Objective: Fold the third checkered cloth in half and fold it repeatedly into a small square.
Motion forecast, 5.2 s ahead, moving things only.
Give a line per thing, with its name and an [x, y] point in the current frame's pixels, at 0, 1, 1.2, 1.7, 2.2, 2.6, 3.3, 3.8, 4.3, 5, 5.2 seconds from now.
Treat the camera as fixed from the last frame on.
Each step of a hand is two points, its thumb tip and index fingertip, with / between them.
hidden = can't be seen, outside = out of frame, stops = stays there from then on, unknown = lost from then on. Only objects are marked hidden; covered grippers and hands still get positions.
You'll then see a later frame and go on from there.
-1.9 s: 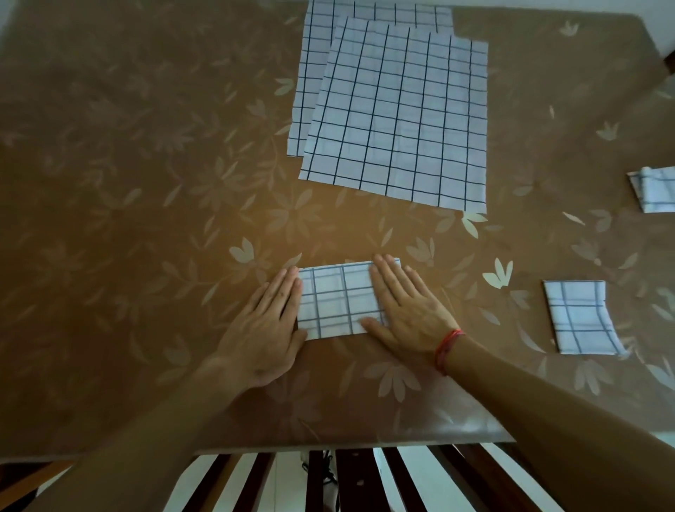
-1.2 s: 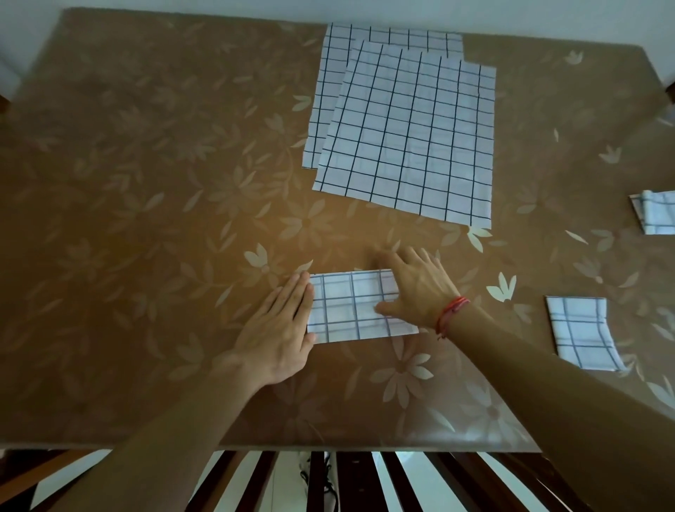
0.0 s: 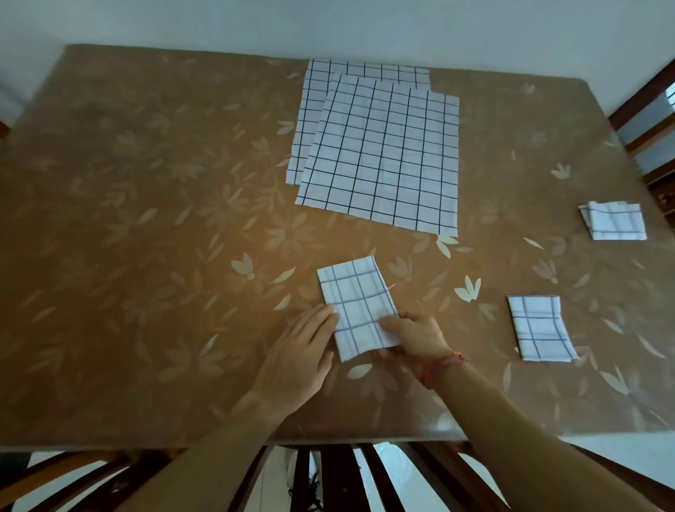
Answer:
white checkered cloth: [359, 307] [348, 335] [348, 321] [345, 316] [348, 315] [350, 313] [346, 315] [348, 314] [347, 321] [331, 337] [317, 351]
left hand: [329, 354]/[335, 314] [320, 365]/[322, 347] [318, 344]/[321, 335] [316, 330]/[309, 296] [315, 325]/[318, 297] [315, 328]/[315, 300] [318, 327]/[317, 296] [325, 320]/[327, 284] [328, 313]/[328, 285] [311, 333]/[311, 325] [297, 344]/[297, 337]
right hand: [381, 323]/[380, 325] [374, 367]/[371, 352] [369, 339]/[384, 351] [367, 317]/[374, 317] [368, 312]/[380, 290] [323, 321]/[320, 290] [364, 325]/[369, 291] [363, 324]/[367, 285] [364, 306]/[350, 267] [356, 341]/[357, 337] [346, 342]/[345, 360]

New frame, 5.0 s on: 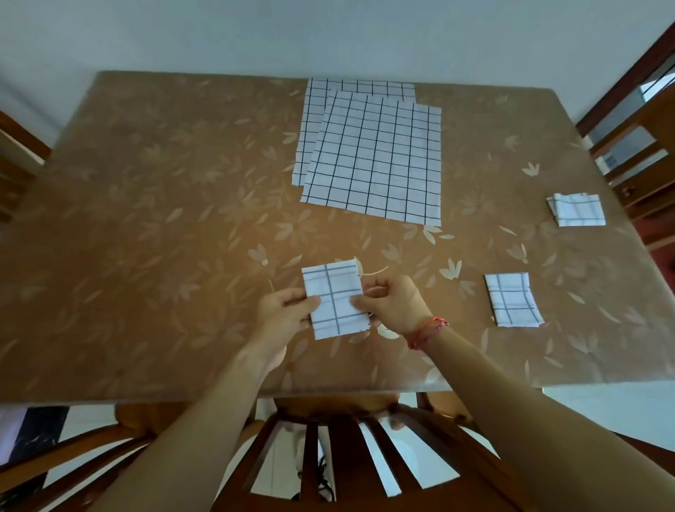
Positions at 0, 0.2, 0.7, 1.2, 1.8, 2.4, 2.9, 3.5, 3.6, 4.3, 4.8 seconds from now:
white checkered cloth: [335, 299] [325, 310] [308, 305] [293, 300] [293, 298] [294, 296] [289, 298] [291, 297] stops
left hand: [319, 298]/[319, 291] [308, 307]/[308, 303] [286, 302]/[283, 295] [275, 299]/[272, 295] [270, 290]/[270, 288] [274, 313]/[278, 284] [270, 313]/[273, 286] [255, 292]/[264, 288] [258, 290]/[267, 287] [265, 291]/[273, 289] [265, 290]/[274, 289]
right hand: [356, 302]/[356, 299] [348, 304]/[348, 314] [330, 300]/[335, 302] [314, 296]/[312, 302] [313, 290]/[314, 294] [271, 309]/[274, 276] [290, 312]/[302, 274] [322, 283]/[318, 295] [319, 284]/[314, 297] [312, 276]/[309, 297] [314, 277]/[308, 294]

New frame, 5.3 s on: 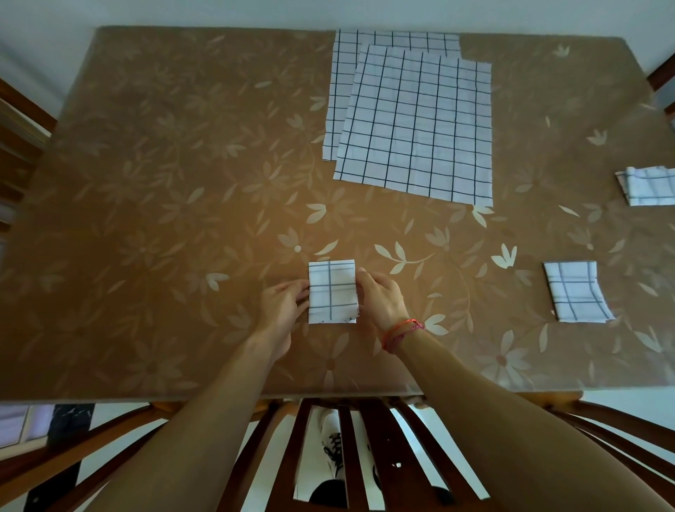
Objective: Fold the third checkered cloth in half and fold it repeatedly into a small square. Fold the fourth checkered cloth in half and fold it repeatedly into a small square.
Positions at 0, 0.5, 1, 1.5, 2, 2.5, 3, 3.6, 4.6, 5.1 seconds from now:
white checkered cloth: [419, 121] [419, 121] [419, 121] [419, 121] [419, 121] [419, 121] [419, 124] [416, 141] [426, 191] [411, 196]
left hand: [301, 284]/[311, 282] [300, 285]/[311, 282] [302, 274]/[301, 266] [353, 269]/[339, 241] [413, 242]/[391, 208] [399, 207]/[387, 181] [383, 196]/[371, 175] [365, 209]/[368, 196] [351, 232]/[353, 236] [352, 162]/[352, 159]
right hand: [356, 271]/[346, 285] [356, 271]/[346, 289] [378, 270]/[368, 277] [448, 262]/[456, 235] [494, 224]/[506, 187] [463, 203]/[468, 176] [452, 204]/[455, 180] [466, 230]/[474, 208] [533, 246]/[533, 249] [510, 181]/[517, 187]

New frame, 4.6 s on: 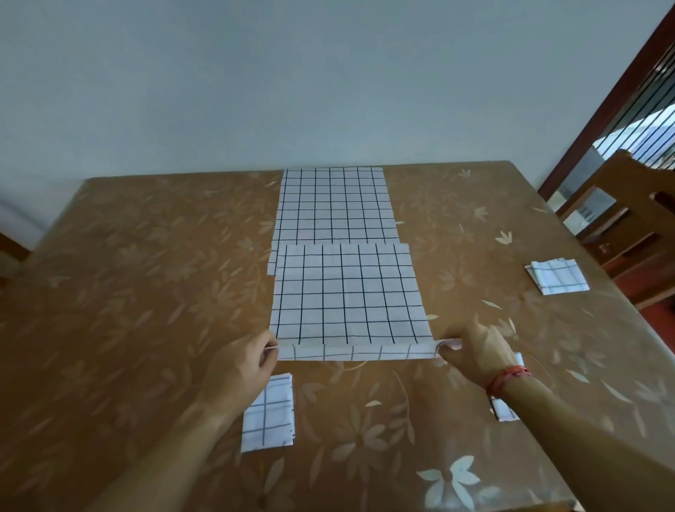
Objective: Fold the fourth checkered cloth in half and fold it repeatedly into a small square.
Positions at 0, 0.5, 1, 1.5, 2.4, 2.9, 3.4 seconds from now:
white checkered cloth: [348, 302] [342, 301] [344, 288] stops
left hand: [273, 350]/[273, 355] [278, 284]/[278, 281] [345, 372]/[344, 344] [344, 349]/[338, 331] [289, 337]/[284, 321] stops
right hand: [444, 347]/[441, 352] [421, 287]/[428, 292] [408, 253]/[407, 257] [356, 322]/[357, 300] [297, 351]/[295, 320] [363, 351]/[371, 321] [402, 327]/[410, 310]

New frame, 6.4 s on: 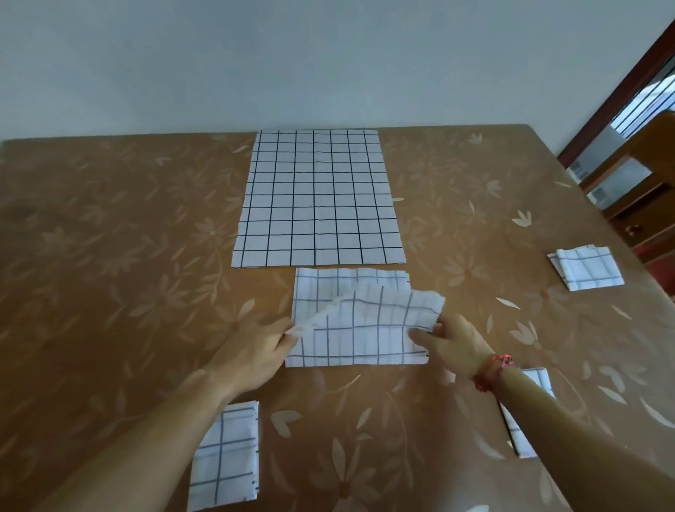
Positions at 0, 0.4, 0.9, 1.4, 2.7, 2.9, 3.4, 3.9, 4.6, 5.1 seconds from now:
white checkered cloth: [361, 320] [354, 314] [356, 313] [355, 312] [357, 314] [357, 313] [356, 312] [359, 310] [380, 317] [355, 331]
left hand: [295, 322]/[292, 339] [303, 342]/[295, 297] [306, 348]/[298, 310] [341, 390]/[338, 357] [313, 382]/[310, 342] [313, 380]/[312, 341] [309, 378]/[312, 340] [308, 378]/[312, 339] [325, 369]/[328, 326] [316, 378]/[334, 338]
right hand: [407, 362]/[413, 356] [398, 314]/[411, 298] [406, 323]/[412, 301] [387, 354]/[386, 323] [398, 391]/[409, 347] [401, 386]/[412, 345] [410, 312]/[419, 303] [390, 296]/[406, 308] [423, 329]/[425, 334] [390, 404]/[373, 368]

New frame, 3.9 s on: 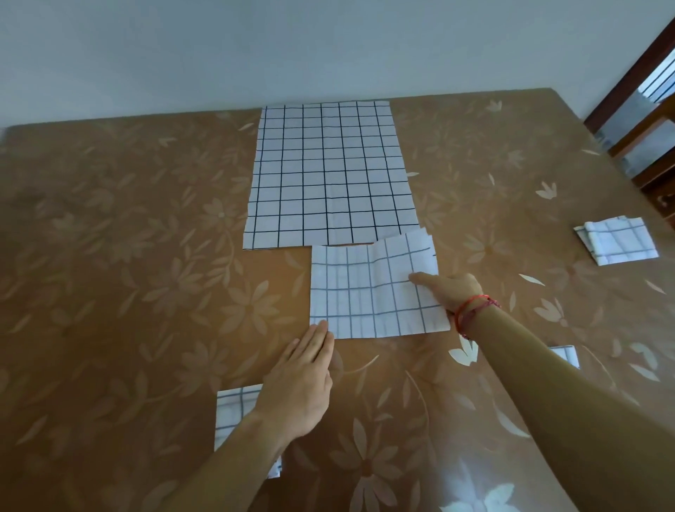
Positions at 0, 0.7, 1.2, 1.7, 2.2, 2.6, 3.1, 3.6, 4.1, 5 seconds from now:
white checkered cloth: [376, 289] [399, 296] [373, 311] [372, 327] [372, 308] stops
left hand: [326, 359]/[329, 319] [343, 350]/[345, 306] [335, 359]/[351, 318] [324, 364]/[337, 343] [327, 328]/[323, 314] [322, 325]/[318, 291] [325, 311]/[327, 280] stops
right hand: [408, 274]/[425, 286] [444, 308]/[446, 312] [412, 383]/[393, 348] [431, 356]/[426, 351] [419, 316]/[426, 321] [412, 299]/[416, 295] [345, 304]/[340, 269] [330, 312]/[331, 276] [390, 310]/[400, 268] [383, 301]/[396, 281]

